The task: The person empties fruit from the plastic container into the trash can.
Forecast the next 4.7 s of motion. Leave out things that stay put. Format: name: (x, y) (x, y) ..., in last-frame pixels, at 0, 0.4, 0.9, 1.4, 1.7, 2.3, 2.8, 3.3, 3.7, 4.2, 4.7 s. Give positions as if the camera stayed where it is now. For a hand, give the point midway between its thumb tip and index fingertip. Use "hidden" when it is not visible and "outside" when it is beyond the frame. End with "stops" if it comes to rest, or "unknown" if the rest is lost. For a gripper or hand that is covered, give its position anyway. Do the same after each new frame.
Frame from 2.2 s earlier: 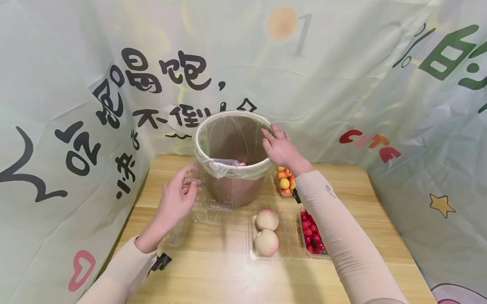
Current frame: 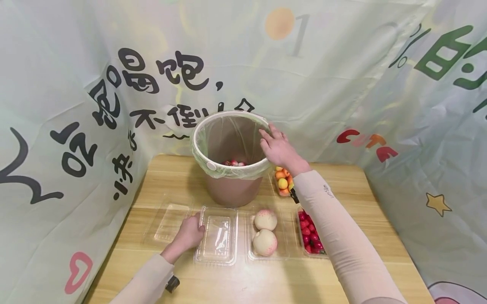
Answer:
clear plastic peach container: (267, 234) (267, 234) (267, 234) (267, 234) (267, 234) (268, 234) (268, 234) (267, 235) (265, 235) (260, 233) (252, 215)
two pale peaches: (265, 231) (265, 231) (265, 231) (265, 231) (265, 231) (265, 231) (266, 232) (265, 234) (263, 234) (259, 231) (247, 213)
left hand: (205, 221) (204, 218) (224, 213) (253, 219) (253, 219) (252, 222) (253, 221) (254, 224) (251, 224) (246, 218) (234, 202)

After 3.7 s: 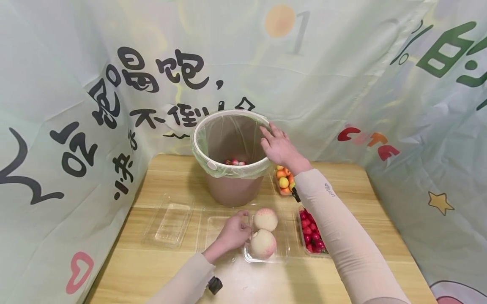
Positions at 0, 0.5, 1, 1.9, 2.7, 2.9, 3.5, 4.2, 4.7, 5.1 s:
clear plastic peach container: (266, 234) (261, 232) (253, 213) (242, 186) (238, 152) (237, 146) (235, 136) (227, 131) stops
two pale peaches: (264, 233) (261, 230) (248, 212) (239, 185) (233, 153) (232, 147) (230, 134) (224, 127) (226, 125) (228, 126)
left hand: (252, 223) (247, 217) (235, 201) (224, 171) (219, 143) (217, 138) (215, 124) (207, 117) stops

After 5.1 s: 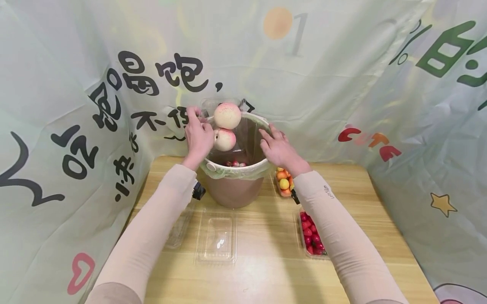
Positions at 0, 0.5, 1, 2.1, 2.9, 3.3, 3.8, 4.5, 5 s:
clear plastic peach container: (227, 131) (225, 128) (224, 126) (216, 117) (215, 116) (219, 127) (226, 149) (234, 165) (239, 176)
left hand: (205, 119) (204, 117) (205, 112) (198, 106) (199, 109) (198, 120) (207, 139) (215, 154) (222, 165)

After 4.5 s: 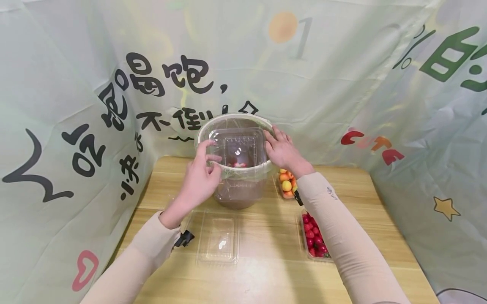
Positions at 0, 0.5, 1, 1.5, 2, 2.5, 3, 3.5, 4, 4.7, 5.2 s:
clear plastic peach container: (238, 165) (244, 176) (251, 190) (257, 208) (264, 223) (268, 227) (270, 229) (271, 235) (271, 239) stops
left hand: (220, 154) (227, 166) (235, 179) (244, 195) (250, 206) (254, 211) (256, 215) (258, 220) (259, 225) (258, 225) (253, 214)

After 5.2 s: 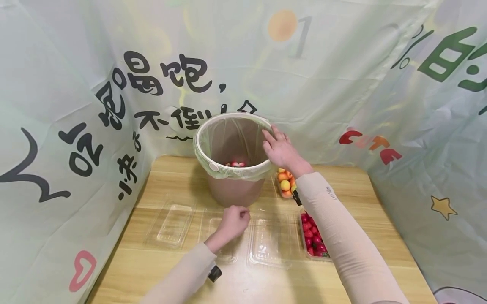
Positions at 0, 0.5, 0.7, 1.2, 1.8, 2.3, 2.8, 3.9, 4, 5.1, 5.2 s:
clear plastic apricot container: (285, 186) (285, 186) (285, 186) (285, 186) (285, 186) (285, 186) (288, 182) (283, 182) (283, 182) (289, 176) (290, 174)
orange and yellow apricots: (286, 182) (286, 182) (286, 182) (286, 182) (286, 182) (286, 182) (288, 179) (283, 180) (283, 180) (290, 174) (290, 172)
left hand: (252, 214) (203, 176) (182, 149) (199, 115) (212, 121) (212, 123) unknown
right hand: (268, 134) (274, 130) (281, 130) (304, 145) (315, 166) (312, 175) (312, 184) (304, 187) (305, 187) (310, 179) (310, 177)

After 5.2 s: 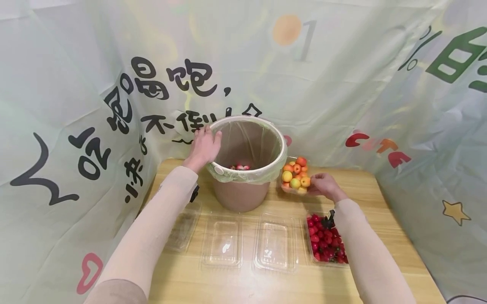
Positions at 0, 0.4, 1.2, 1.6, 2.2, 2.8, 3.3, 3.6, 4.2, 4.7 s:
clear plastic apricot container: (294, 177) (295, 170) (298, 157) (303, 146) (305, 129) (280, 115) (267, 110) (263, 110) (258, 109) (257, 108)
orange and yellow apricots: (295, 175) (295, 168) (299, 155) (303, 146) (304, 128) (280, 113) (266, 111) (261, 114) (258, 116) (257, 114)
right hand: (316, 180) (316, 172) (320, 158) (326, 147) (329, 129) (304, 120) (293, 116) (288, 113) (284, 114) (282, 115)

